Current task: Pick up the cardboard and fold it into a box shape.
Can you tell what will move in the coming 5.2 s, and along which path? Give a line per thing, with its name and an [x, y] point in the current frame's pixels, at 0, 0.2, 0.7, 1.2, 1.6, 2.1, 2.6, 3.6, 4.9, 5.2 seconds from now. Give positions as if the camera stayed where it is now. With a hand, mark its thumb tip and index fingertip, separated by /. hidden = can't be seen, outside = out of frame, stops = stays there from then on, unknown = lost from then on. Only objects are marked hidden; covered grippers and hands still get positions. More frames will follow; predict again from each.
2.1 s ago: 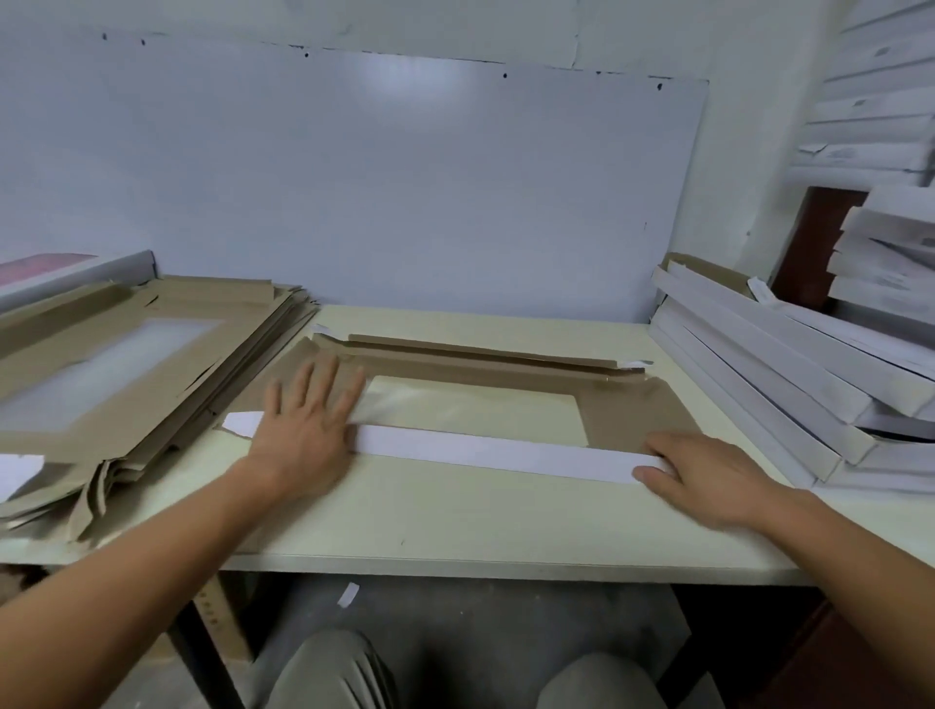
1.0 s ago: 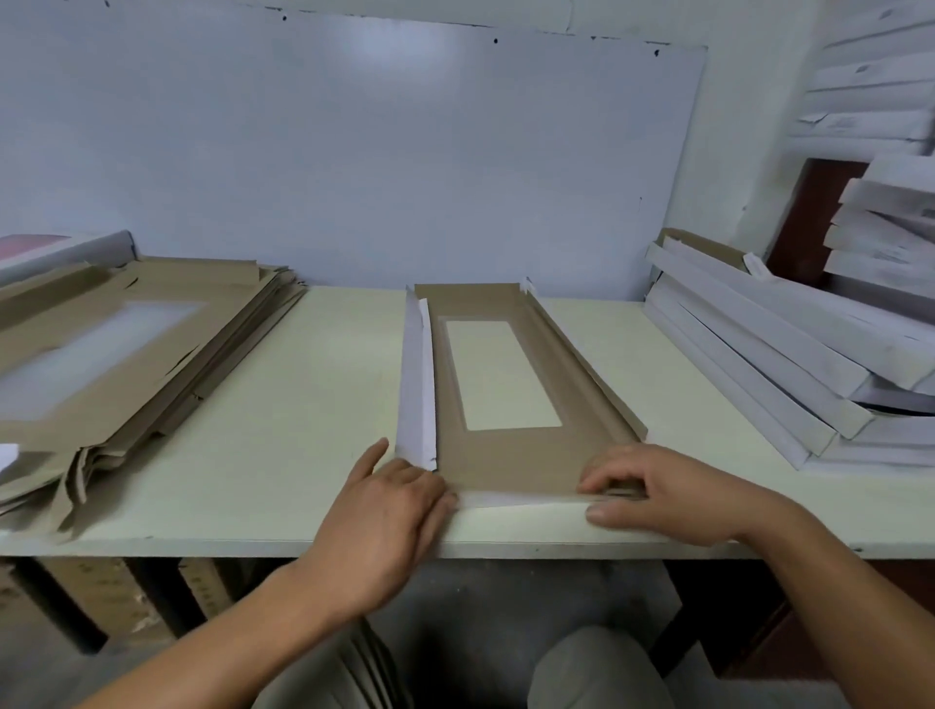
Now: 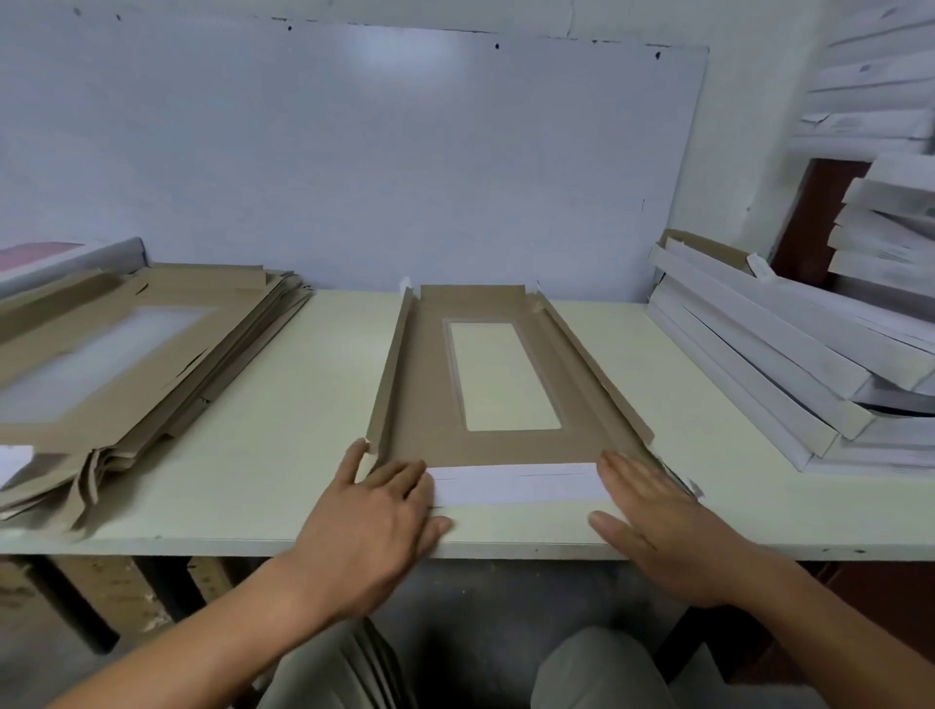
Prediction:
brown and white cardboard box with window: [500, 376] [498, 377] [495, 374] [494, 373] [490, 373] [471, 390] [487, 378] stops
left hand: [444, 516]/[423, 493] [449, 496]/[412, 500] [422, 436]/[424, 443] [493, 515]/[460, 440] [491, 465]/[516, 452] [283, 383]/[326, 371] [535, 602]/[543, 522] [434, 525]/[431, 459] [326, 403]/[316, 382] [329, 452]/[374, 399]
right hand: [596, 516]/[597, 457] [580, 493]/[572, 474] [545, 439]/[549, 463] [529, 460]/[539, 416] [567, 409]/[571, 434] [602, 422]/[617, 418] [443, 378]/[432, 400] [557, 512]/[558, 451] [595, 413]/[601, 462] [510, 430]/[560, 453]

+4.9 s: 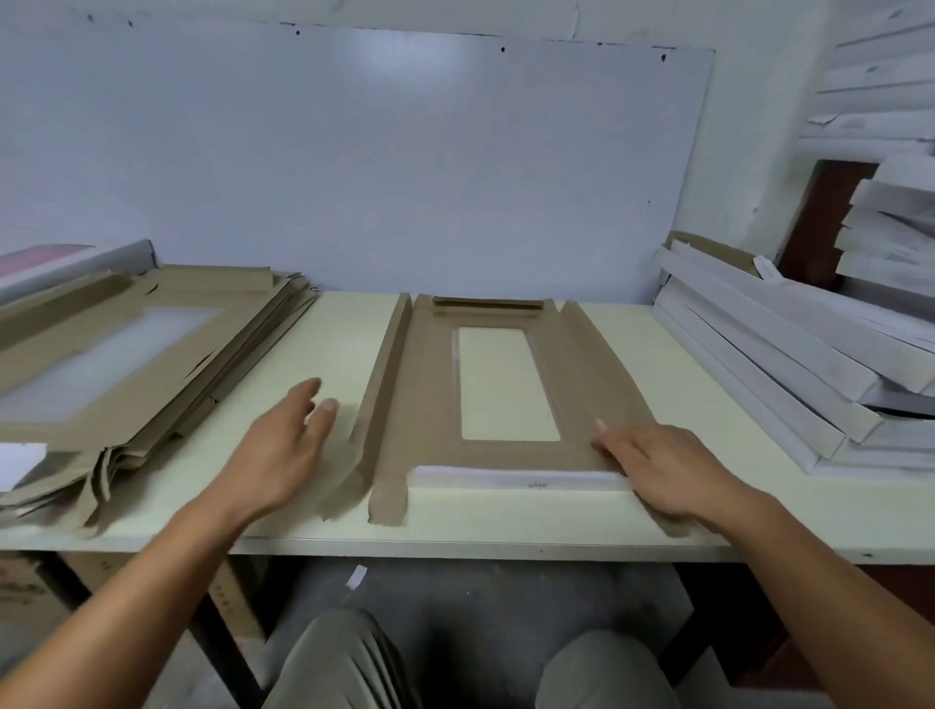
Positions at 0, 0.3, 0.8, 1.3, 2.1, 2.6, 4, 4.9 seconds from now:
left hand: [334, 404]/[324, 383] [337, 452]/[382, 400] [374, 482]/[416, 467] [412, 465]/[391, 482] [436, 454]/[416, 474] [440, 459]/[425, 456] [428, 444]/[416, 463] [451, 448]/[441, 472]
right hand: [603, 415]/[608, 464] [517, 432]/[567, 455] [474, 505]/[481, 504] [467, 585]/[462, 531] [607, 437]/[597, 406] [641, 464]/[612, 482] [631, 491]/[621, 491] [587, 486]/[618, 503]

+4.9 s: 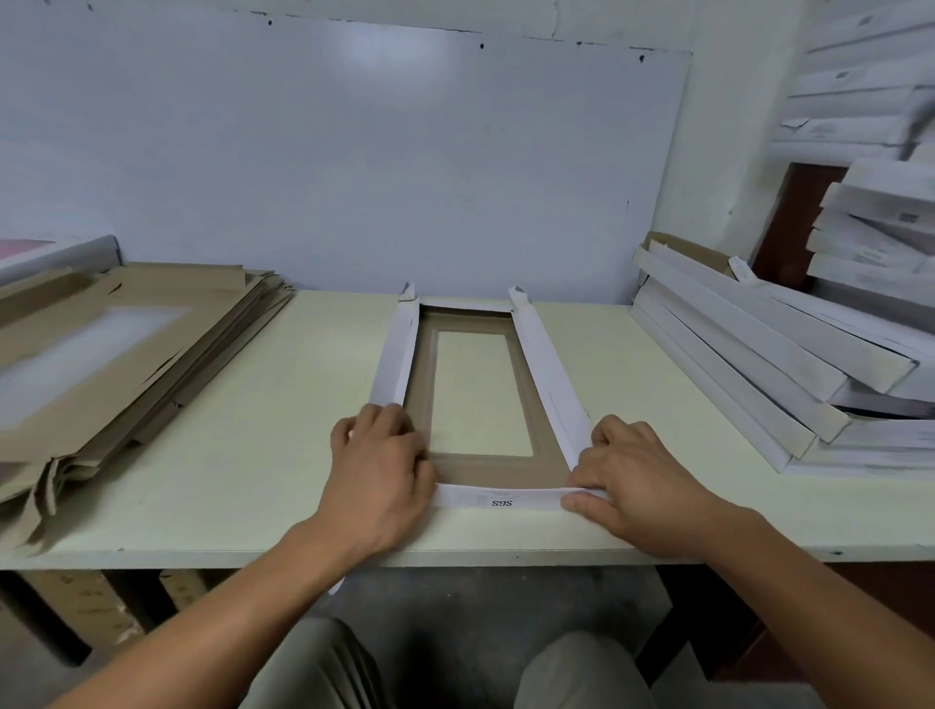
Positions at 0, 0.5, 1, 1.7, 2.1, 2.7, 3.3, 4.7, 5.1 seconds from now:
brown and white cardboard box with window: [478, 393] [468, 405] [450, 403] [448, 396] [469, 397] [496, 401] [496, 403] [492, 410] [493, 411]
left hand: [424, 453]/[413, 477] [402, 519]/[415, 514] [253, 406]/[304, 394] [417, 571]/[462, 528] [435, 516]/[429, 526] [464, 489]/[433, 516] [454, 491]/[425, 510] [422, 506]/[418, 509] [394, 551]/[435, 491]
right hand: [562, 489]/[593, 506] [504, 545]/[494, 508] [541, 466]/[566, 467] [456, 415]/[449, 438] [518, 544]/[553, 528] [474, 543]/[496, 556] [665, 551]/[634, 548] [618, 524]/[591, 509] [626, 514]/[592, 503]

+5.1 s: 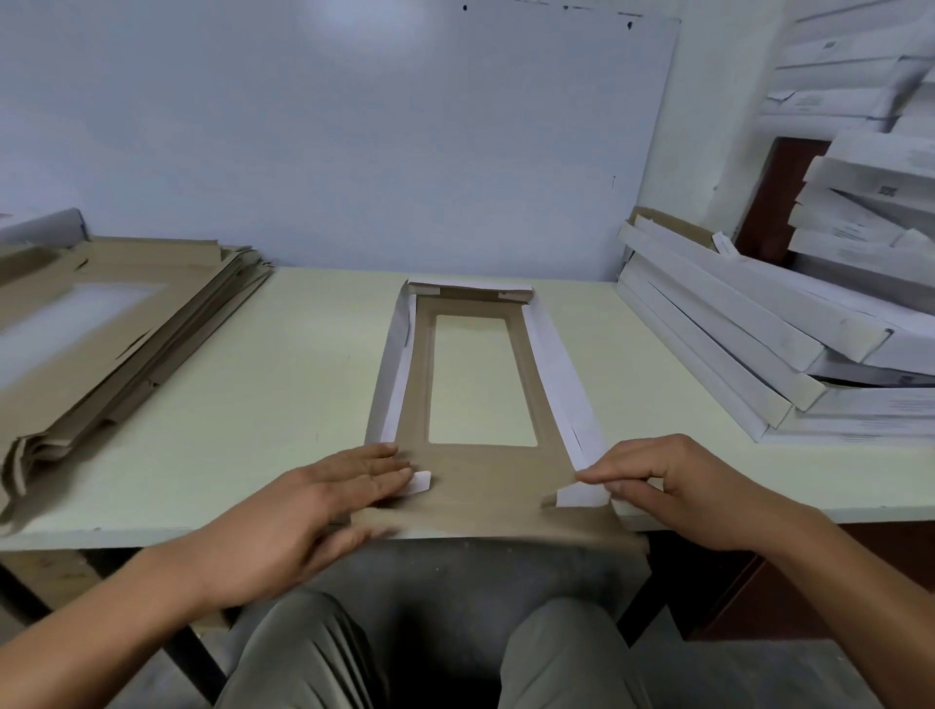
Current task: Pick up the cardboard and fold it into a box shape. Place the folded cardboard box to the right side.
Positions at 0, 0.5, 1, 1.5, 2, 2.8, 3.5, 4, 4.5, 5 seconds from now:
brown and white cardboard box with window: [478, 383] [474, 379] [477, 381] [482, 385] [479, 382] [517, 386] [770, 212] [821, 258] [818, 264] [816, 270]
left hand: [380, 522]/[420, 463] [404, 444]/[418, 432] [439, 484]/[409, 499] [435, 492]/[412, 496] [425, 491]/[400, 511] [522, 514]/[509, 535] [386, 479]/[387, 445] [289, 402]/[249, 364] unknown
right hand: [609, 482]/[576, 473] [599, 469]/[646, 496] [577, 450]/[579, 458] [552, 502]/[557, 485] [563, 481]/[586, 491] [561, 436]/[564, 478] [906, 233]/[890, 286] [924, 290]/[901, 311] unknown

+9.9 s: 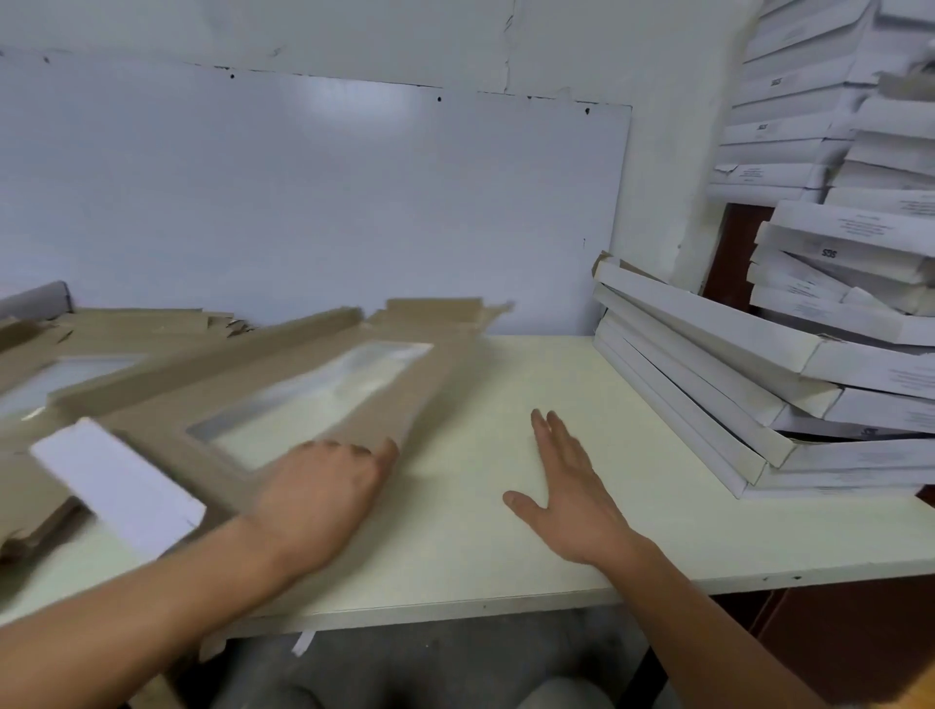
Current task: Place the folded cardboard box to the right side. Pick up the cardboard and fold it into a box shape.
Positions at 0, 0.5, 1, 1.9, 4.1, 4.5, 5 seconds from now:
flat brown cardboard box blank with window: [307, 405] [431, 447] [414, 448] [417, 447] [422, 460] [402, 442] [398, 424]
left hand: [356, 492]/[379, 468] [318, 557]/[304, 541] [220, 504]/[229, 491] [232, 551]/[258, 513] [403, 691]/[412, 697] [227, 534]/[242, 548] [374, 483]/[387, 441]
right hand: [508, 488]/[539, 410] [558, 503]/[581, 517] [548, 486]/[524, 442] [586, 513]/[569, 464] [355, 510]/[335, 516] [585, 470]/[535, 456] [419, 473]/[427, 466]

